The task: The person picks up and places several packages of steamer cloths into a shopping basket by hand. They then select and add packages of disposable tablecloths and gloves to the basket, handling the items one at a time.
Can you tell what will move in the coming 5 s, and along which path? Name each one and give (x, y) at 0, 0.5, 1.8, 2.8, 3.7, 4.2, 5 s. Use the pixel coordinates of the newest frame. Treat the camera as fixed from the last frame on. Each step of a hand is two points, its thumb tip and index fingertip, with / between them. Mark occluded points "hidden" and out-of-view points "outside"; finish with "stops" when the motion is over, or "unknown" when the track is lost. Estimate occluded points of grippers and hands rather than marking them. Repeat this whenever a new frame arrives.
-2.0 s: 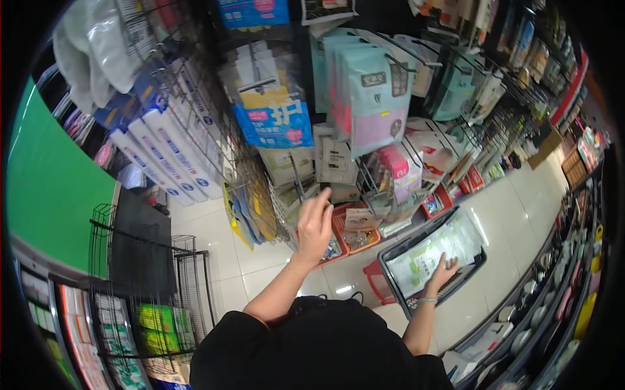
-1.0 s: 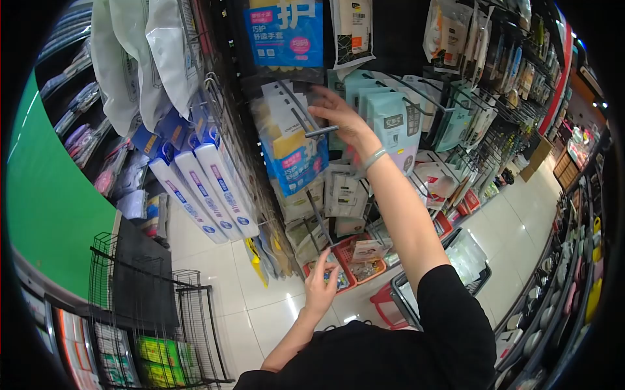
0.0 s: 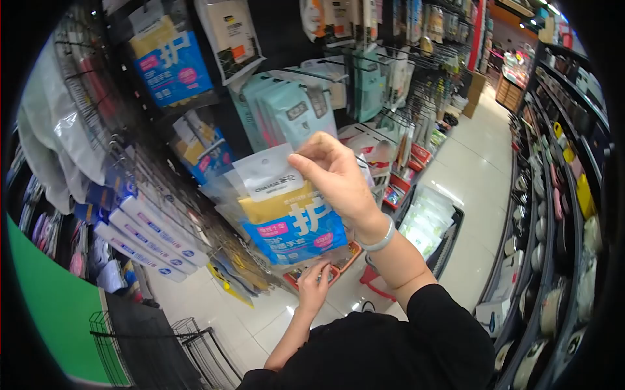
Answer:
blue and yellow glove packages: (290, 214) (422, 226) (408, 251) (411, 249) (404, 248) stops
gray and white tablecloth packages: (291, 196) (291, 196) (291, 196) (291, 196) (280, 195) (296, 202) (328, 217)
left hand: (328, 268)/(328, 263) (357, 272)/(357, 268) (308, 171)/(299, 162) (349, 210)/(349, 198) (280, 182)/(268, 184) (275, 181)/(261, 183) (322, 219)/(319, 223)
right hand: (295, 160)/(299, 161) (443, 209)/(445, 212) (378, 279)/(382, 264) (386, 277)/(386, 266) stops

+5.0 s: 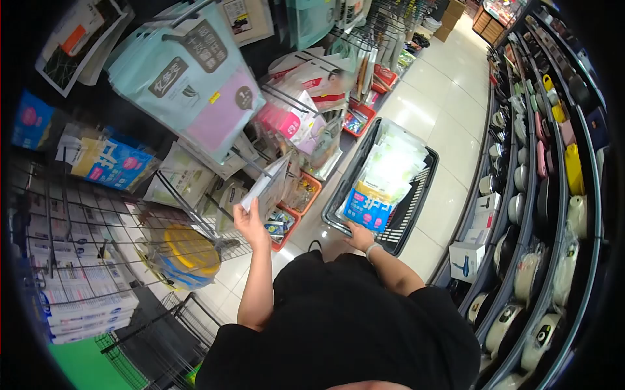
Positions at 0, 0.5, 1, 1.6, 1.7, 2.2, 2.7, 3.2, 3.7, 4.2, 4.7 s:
gray and white tablecloth packages: (267, 182) (368, 205) (410, 219) (401, 204) stops
small steamer cloth packages: hidden hidden hidden outside outside outside outside outside (432, 22) (384, 202) (373, 207)
left hand: (253, 199)/(250, 204) (347, 219)/(344, 219) (408, 190)/(402, 182) (366, 240)/(358, 227) (366, 241)/(358, 228) (393, 104)/(376, 86) unknown
right hand: (345, 239)/(346, 224) (371, 244)/(383, 227) (397, 249)/(417, 235) (396, 246)/(418, 230) stops

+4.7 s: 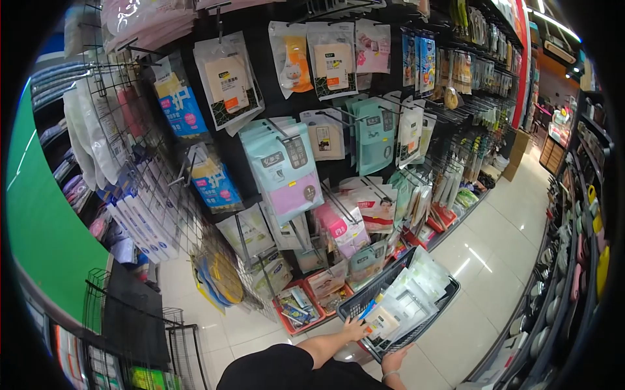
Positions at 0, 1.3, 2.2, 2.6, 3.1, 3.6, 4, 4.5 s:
large steamer cloth package: (228, 81) (228, 81) (230, 80) (241, 77) (265, 64) (365, 177) (329, 201) (328, 195)
left hand: (369, 334)/(369, 323) (365, 334)/(366, 329) (231, 118)/(223, 121) (241, 103)/(239, 98) (257, 114)/(251, 102) (333, 219)/(335, 210) (313, 238)/(313, 229) (308, 236)/(308, 227)

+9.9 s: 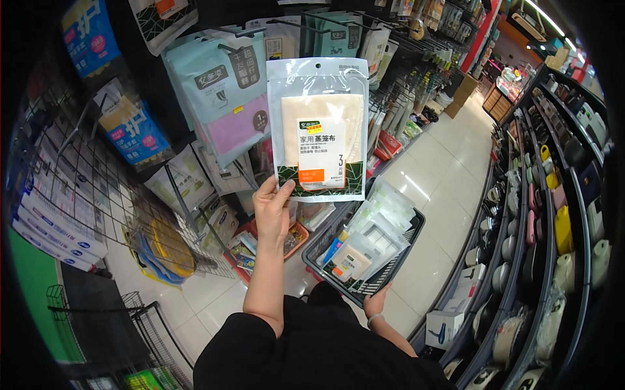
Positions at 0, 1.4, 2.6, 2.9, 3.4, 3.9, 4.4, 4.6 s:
large steamer cloth package: (317, 131) (318, 129) (350, 163) (349, 189) (277, 88) outside outside outside
left hand: (291, 183)/(289, 170) (291, 181)/(290, 168) (291, 193)/(292, 178) (282, 202)/(289, 186) (222, 171)/(223, 176) (113, 32)/(118, 23) unknown

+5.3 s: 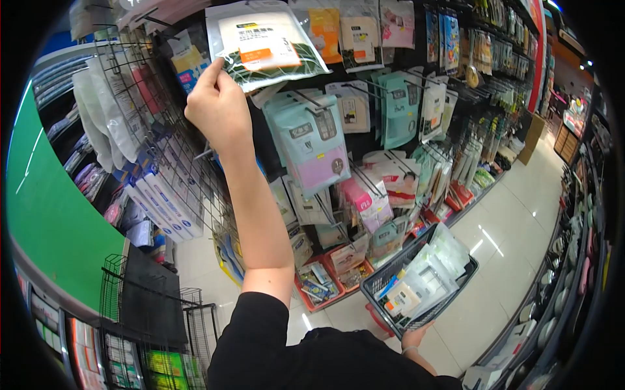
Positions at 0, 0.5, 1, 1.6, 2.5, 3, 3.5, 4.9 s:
small steamer cloth packages: (402, 297) (402, 297) (402, 297) (401, 296) (411, 287) (405, 302) stops
large steamer cloth package: (264, 44) (261, 62) (254, 71) (254, 71) (254, 71) (254, 71) (254, 71) hidden
single small steamer cloth package: hidden hidden hidden (403, 294) (413, 277) (373, 250) (339, 160) (265, 60)
left hand: (219, 72)/(218, 62) (268, 116)/(259, 104) (382, 303)/(386, 298) (361, 301)/(364, 294) (394, 277)/(395, 275) (356, 258)/(359, 254) (316, 184)/(321, 182) (251, 67)/(235, 69)
right hand: (412, 330)/(435, 321) (416, 327)/(435, 320) (420, 324)/(439, 314) (420, 292)/(426, 290) (454, 264)/(447, 256) (421, 290)/(433, 285) (422, 321)/(441, 312) (422, 321)/(439, 315)

